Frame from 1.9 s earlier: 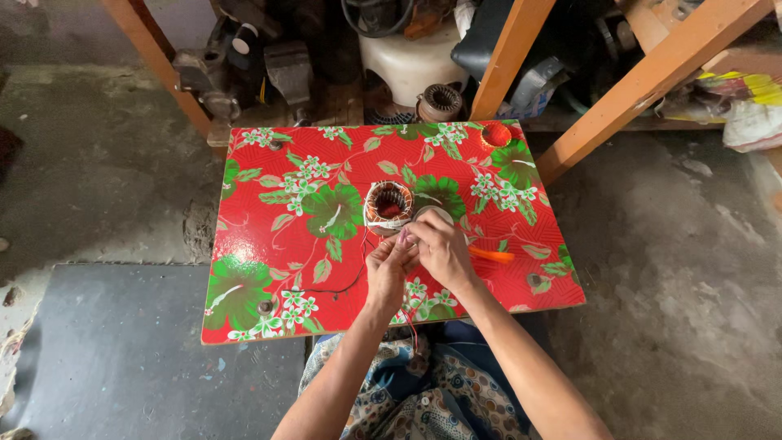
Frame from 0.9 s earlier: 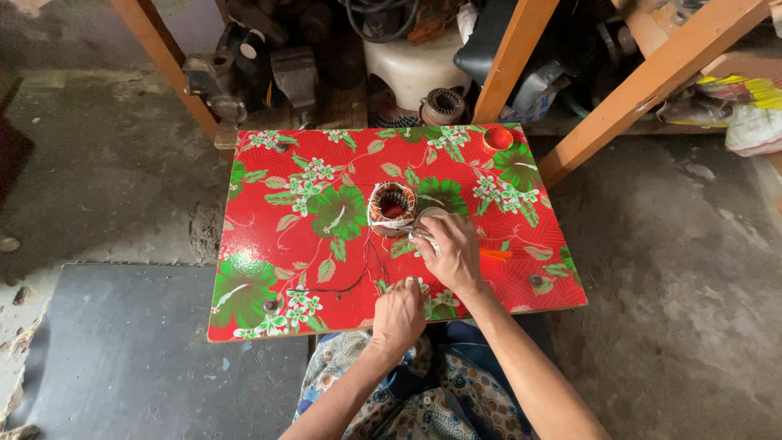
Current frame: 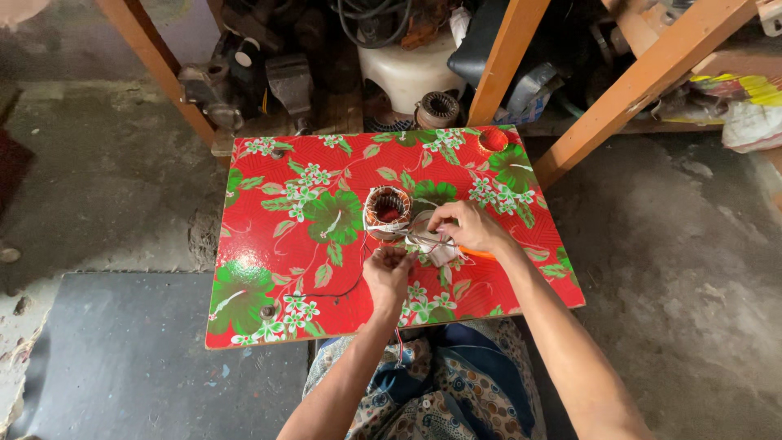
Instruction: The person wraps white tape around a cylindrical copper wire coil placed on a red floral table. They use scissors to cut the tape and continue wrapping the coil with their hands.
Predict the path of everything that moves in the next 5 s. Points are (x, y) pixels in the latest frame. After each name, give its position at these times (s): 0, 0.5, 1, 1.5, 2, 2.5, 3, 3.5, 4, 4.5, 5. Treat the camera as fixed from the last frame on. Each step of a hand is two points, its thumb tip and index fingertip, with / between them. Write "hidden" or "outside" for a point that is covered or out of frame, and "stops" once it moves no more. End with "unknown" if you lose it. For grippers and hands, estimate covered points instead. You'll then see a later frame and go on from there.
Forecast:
left hand: (413, 253)/(406, 255) (419, 238)/(414, 242) (397, 243)/(375, 227) (415, 240)/(418, 237) (422, 236)/(423, 234) (427, 228)/(425, 227) (428, 230)/(425, 227) (427, 232)/(422, 234) (432, 240)/(427, 234) (425, 236)/(424, 236) (425, 239)/(422, 240)
right hand: (443, 229)/(431, 226) (430, 239)/(424, 236) (421, 220)/(425, 217) (408, 225)/(415, 222) (408, 226)/(415, 224) (406, 228)/(414, 226) (407, 228)/(410, 225) (404, 228)/(411, 226) stops

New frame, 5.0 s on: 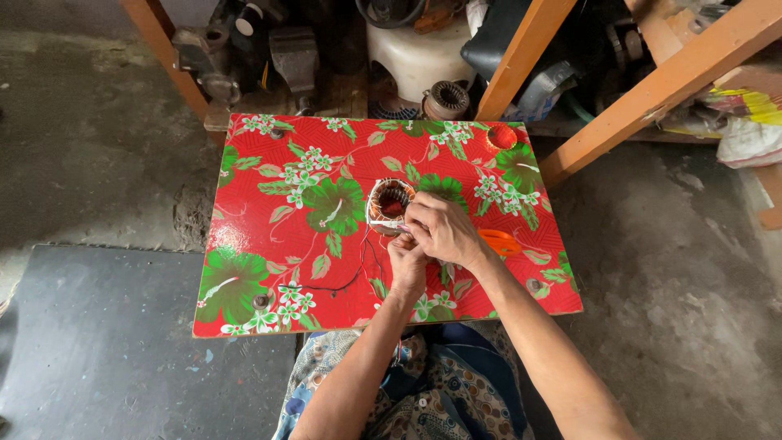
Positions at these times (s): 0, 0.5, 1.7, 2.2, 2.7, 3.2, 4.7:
left hand: (430, 238)/(426, 239) (429, 237)/(425, 242) (432, 240)/(427, 238) (433, 243)/(429, 240) (431, 237)/(431, 238) (437, 244)/(435, 242) (383, 233)/(382, 229)

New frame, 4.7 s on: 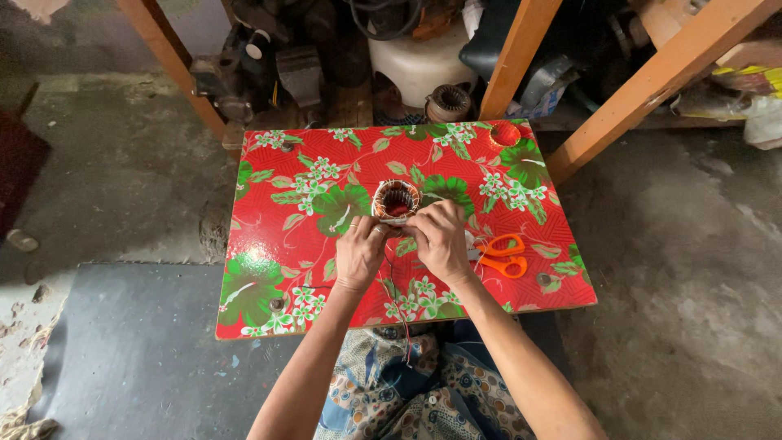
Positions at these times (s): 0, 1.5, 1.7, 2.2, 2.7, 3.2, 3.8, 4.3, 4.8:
orange-handled scissors: (491, 254) (491, 254) (491, 254) (491, 254) (501, 260) (491, 272) stops
left hand: (387, 234)/(386, 231) (349, 230)/(343, 229) (351, 235)/(344, 231) (403, 236)/(403, 209) (413, 242)/(407, 206) (410, 205)/(421, 195) (409, 193)/(413, 183) stops
right hand: (410, 228)/(410, 223) (417, 235)/(422, 216) (417, 236)/(422, 218) (413, 239)/(433, 211) (440, 232)/(455, 209) (397, 230)/(402, 239) (387, 242)/(390, 242) (373, 252)/(380, 253) (380, 245)/(386, 250)

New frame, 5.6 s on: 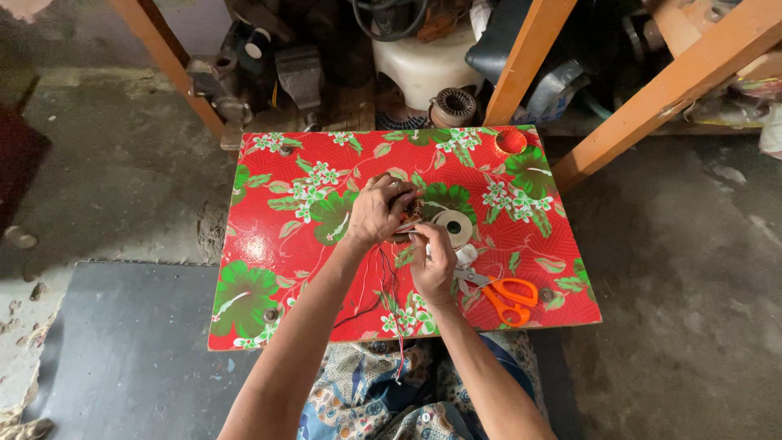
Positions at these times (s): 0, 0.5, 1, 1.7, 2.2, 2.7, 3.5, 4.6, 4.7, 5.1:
left hand: (408, 197)/(412, 187) (408, 195)/(414, 184) (393, 236)/(381, 228) (389, 241)/(380, 239) (389, 240)/(380, 236) (386, 237)/(379, 230) (378, 247)/(376, 244) (391, 237)/(377, 234) (388, 238)/(378, 233) (391, 245)/(381, 233)

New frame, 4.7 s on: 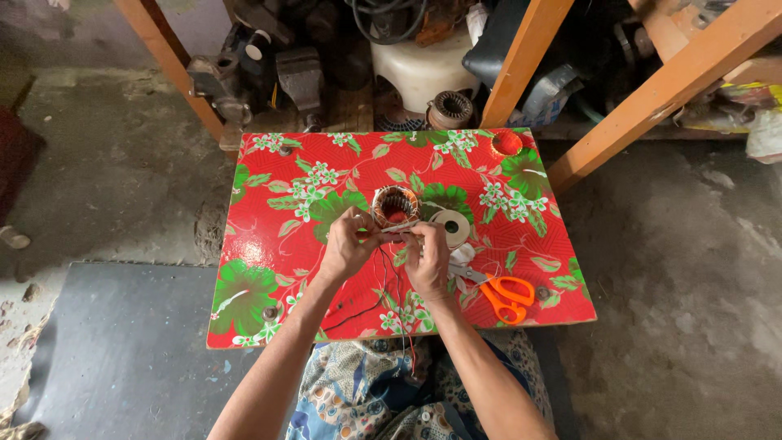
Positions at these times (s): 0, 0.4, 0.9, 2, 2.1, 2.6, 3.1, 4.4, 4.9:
right hand: (409, 235)/(415, 229) (410, 233)/(414, 229) (409, 232)/(411, 229) (407, 230)/(395, 217) stops

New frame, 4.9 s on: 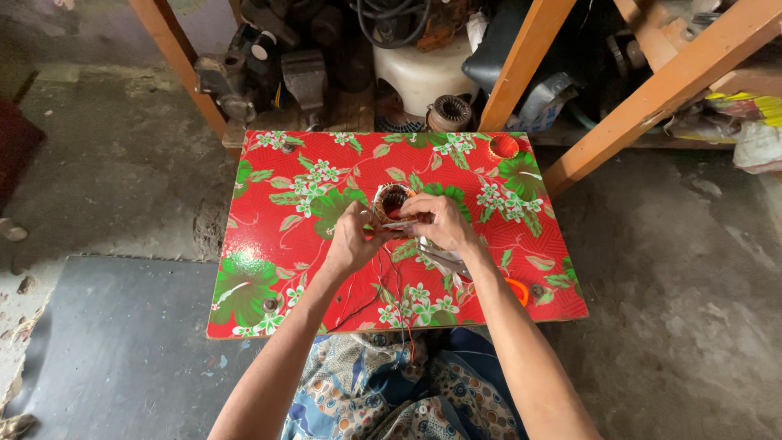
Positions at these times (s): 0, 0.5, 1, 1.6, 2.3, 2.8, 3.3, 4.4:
left hand: (390, 235)/(378, 231) (398, 236)/(392, 217) (398, 228)/(397, 214) stops
right hand: (407, 233)/(400, 215) (410, 232)/(404, 219) (409, 224)/(415, 208) (410, 231)/(416, 219) (412, 228)/(416, 224) stops

